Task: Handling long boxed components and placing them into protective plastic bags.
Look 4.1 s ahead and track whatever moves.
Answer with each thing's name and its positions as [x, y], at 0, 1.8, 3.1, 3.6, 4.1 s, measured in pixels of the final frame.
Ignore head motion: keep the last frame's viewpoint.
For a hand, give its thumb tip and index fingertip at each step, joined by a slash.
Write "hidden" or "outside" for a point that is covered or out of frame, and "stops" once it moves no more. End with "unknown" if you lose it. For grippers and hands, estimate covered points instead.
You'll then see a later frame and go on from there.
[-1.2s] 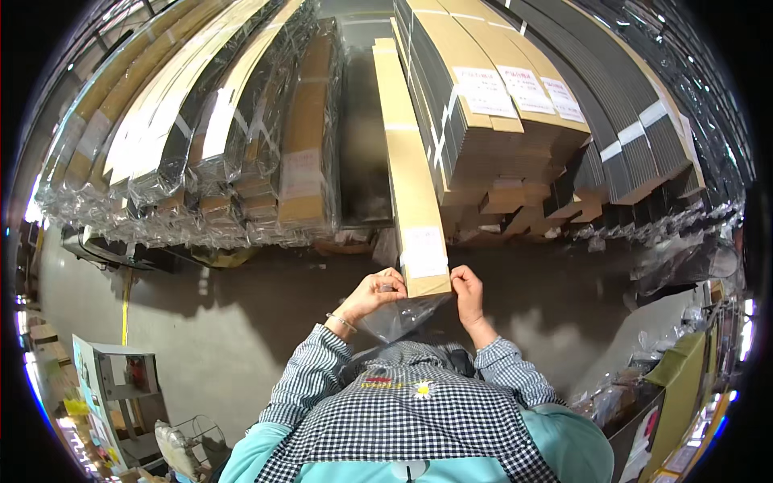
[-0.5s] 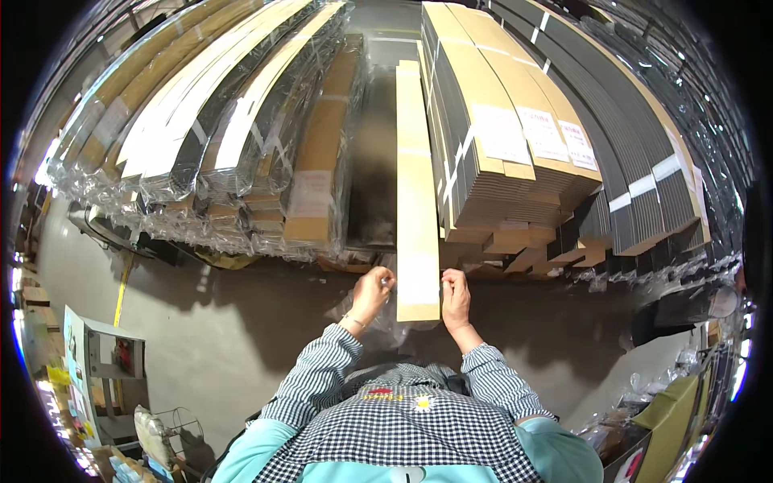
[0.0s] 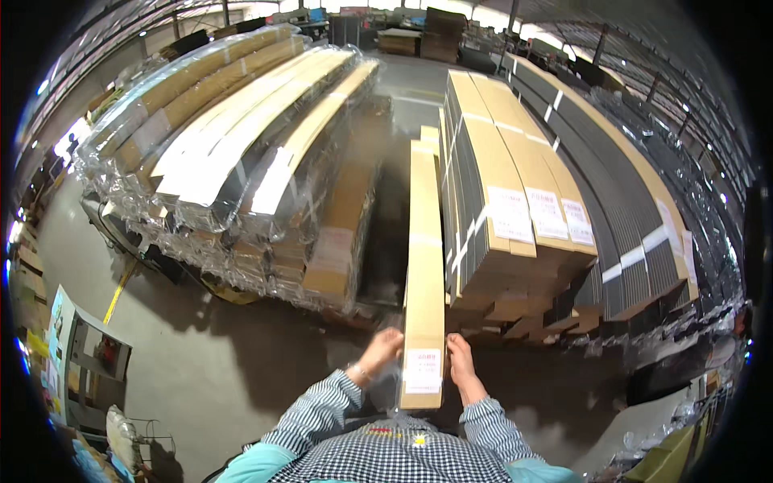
long strapped cardboard bundle: [425, 272] [379, 370] [407, 203] [358, 170] [358, 170]
long strapped cardboard bundle: [429, 134] [429, 134] [429, 134] [429, 134] [431, 204]
bunch of clear plastic bags: [382, 380] hidden [315, 348] [308, 333] [301, 315]
clear plastic bag: [418, 380] [380, 389] [404, 215] [355, 180] [355, 180]
left hand: [403, 335]/[406, 343] [343, 375]/[345, 352] [321, 309]/[325, 295] [323, 325]/[325, 312] [281, 292]/[285, 281]
right hand: [448, 340]/[446, 344] [405, 360]/[401, 357] [417, 151]/[426, 146] [393, 159]/[392, 159] [429, 279]/[435, 261]

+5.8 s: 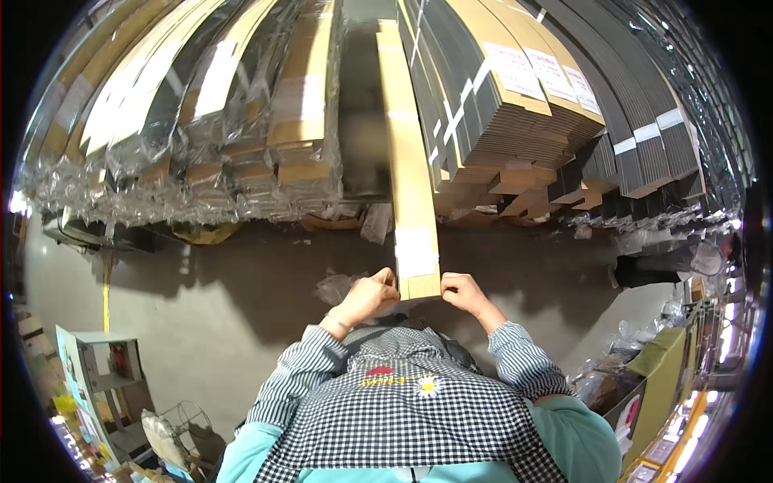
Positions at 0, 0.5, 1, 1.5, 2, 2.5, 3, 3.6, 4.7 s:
long strapped cardboard bundle: [408, 163] [413, 147] [399, 142] [402, 138] [413, 147] [410, 74] [374, 152] [385, 298] [377, 284]
bunch of clear plastic bags: [344, 292] [395, 302] [390, 291] hidden hidden hidden hidden hidden [358, 359]
clear plastic bag: [417, 304] [421, 294] [404, 278] [393, 263] [399, 261] [394, 276] [389, 304] [362, 323] [374, 260]
left hand: [391, 300]/[396, 296] [402, 283]/[402, 283] [382, 252]/[381, 250] [382, 231]/[379, 233] [388, 239]/[390, 239] [380, 260]/[384, 241] [367, 287]/[368, 265] [355, 302]/[363, 277] [300, 260]/[314, 276]
right hand: [446, 290]/[443, 289] [450, 269]/[450, 269] [434, 242]/[435, 238] [432, 233]/[430, 231] [421, 228]/[416, 232] [428, 244]/[426, 239] [418, 267]/[413, 256] [413, 284]/[413, 279] [376, 325]/[400, 271]

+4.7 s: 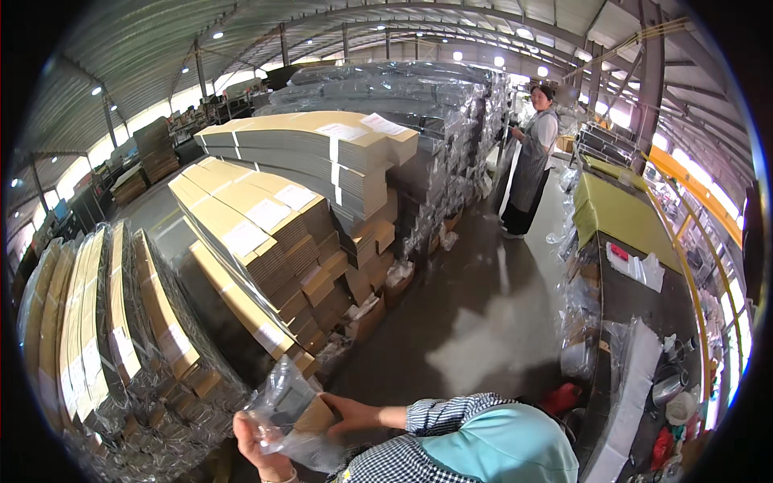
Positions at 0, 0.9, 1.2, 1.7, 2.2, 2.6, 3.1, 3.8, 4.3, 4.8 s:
long strapped cardboard bundle: [302, 411] [177, 365] [169, 317] [164, 282] [151, 290] [151, 290] [151, 290] [151, 290] hidden hidden
bunch of clear plastic bags: [316, 453] [283, 457] [272, 458] [232, 466] [267, 464] [298, 460] [336, 452] [517, 390] [538, 361] [554, 338]
clear plastic bag: [285, 398] [159, 345] [170, 316] [167, 287] [154, 296] [154, 296] [154, 296] [154, 296] hidden hidden
left hand: [233, 417]/[246, 422] [298, 436]/[272, 420] [225, 402]/[182, 383] [206, 452]/[201, 445] [229, 424]/[228, 415] [297, 430]/[301, 420] [326, 418]/[330, 408] [498, 362]/[495, 355] [621, 373]/[618, 359] [598, 395]/[599, 381]
right hand: [329, 434]/[312, 394] [299, 440]/[279, 376] [304, 428]/[295, 381] [158, 257]/[161, 260] [241, 345]/[244, 339] [393, 413]/[401, 419] [371, 404]/[364, 396] [528, 360]/[522, 364] [527, 371]/[516, 367] [525, 385]/[517, 381]

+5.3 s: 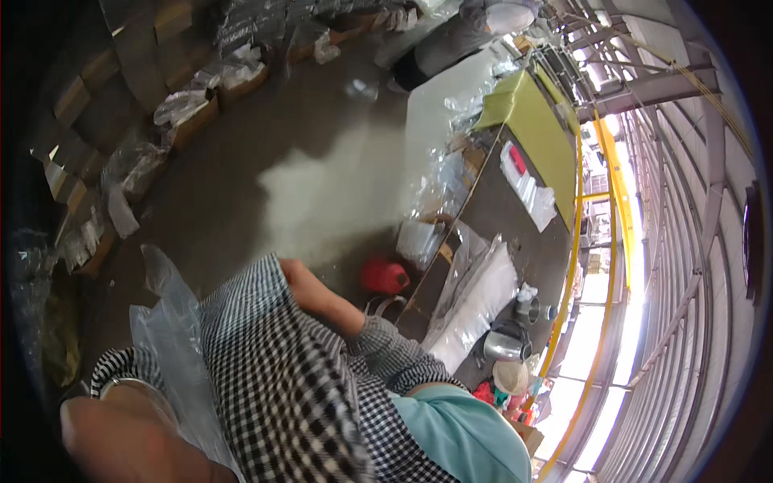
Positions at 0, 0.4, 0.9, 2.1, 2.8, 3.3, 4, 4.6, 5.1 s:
bunch of clear plastic bags: [175, 350] [167, 345] [176, 343] [171, 317] [147, 291] [147, 303] [166, 329] [130, 336] [108, 333]
left hand: outside outside outside/[192, 480] [146, 480]/[171, 445] [126, 471]/[153, 437] [116, 458]/[149, 422] [150, 222]/[164, 258] outside outside

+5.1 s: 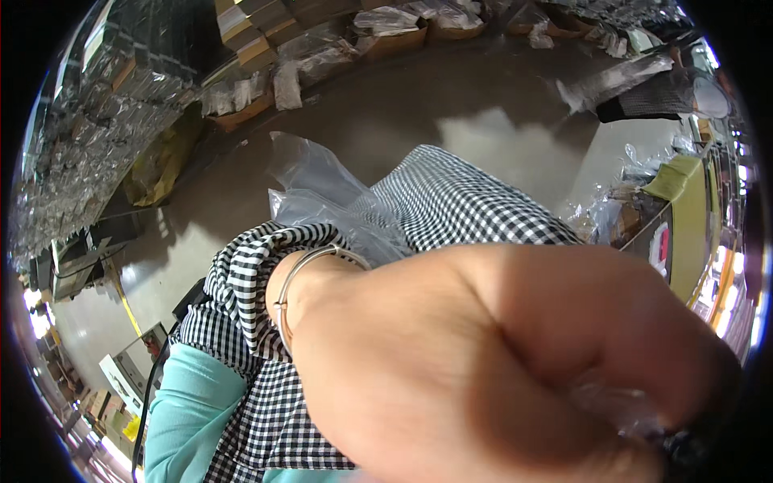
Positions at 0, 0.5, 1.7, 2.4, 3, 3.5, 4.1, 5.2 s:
bunch of clear plastic bags: [332, 205] [162, 178] [160, 150] [87, 155] [136, 116] [151, 54] [149, 76] [205, 44]
right hand: [441, 230]/[437, 225] [412, 216]/[410, 212] unknown

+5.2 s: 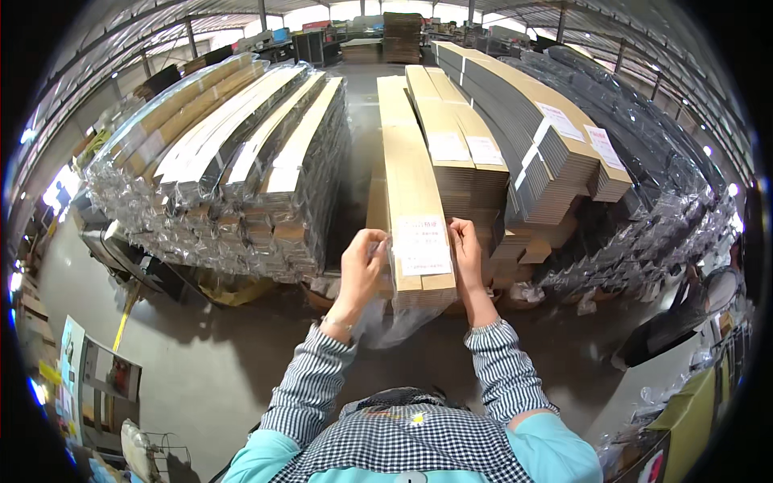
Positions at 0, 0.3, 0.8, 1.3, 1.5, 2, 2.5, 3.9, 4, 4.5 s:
long strapped cardboard bundle: [411, 175] [415, 212] [405, 167] [448, 271] [390, 331] [352, 317] [332, 182] [281, 139] stops
long strapped cardboard bundle: [377, 205] [377, 205] [377, 205] [377, 205] [377, 205] [377, 205] hidden [369, 196] [368, 195] [307, 265]
bunch of clear plastic bags: [389, 316] [375, 350] [358, 326] [341, 330] [326, 340] [253, 385] [214, 331] [260, 312] [267, 318] [271, 353]
clear plastic bag: [418, 296] [428, 330] [417, 356] [399, 358] [393, 356] [337, 299] [337, 182] [282, 147] stops
left hand: [383, 252]/[383, 249] [388, 256]/[388, 261] [387, 336]/[382, 327] [368, 342]/[363, 319] [355, 338]/[352, 316] [201, 295]/[204, 277] [168, 288]/[166, 273] [249, 293]/[250, 281] [244, 303]/[241, 289] [242, 310]/[255, 295]
right hand: [451, 236]/[449, 238] [461, 249]/[456, 256] [436, 341]/[432, 332] [419, 328]/[419, 322] [406, 326]/[407, 321] [356, 380]/[367, 332] [330, 243]/[341, 226] [361, 255]/[373, 238] [361, 260]/[373, 239] [281, 366]/[282, 334]

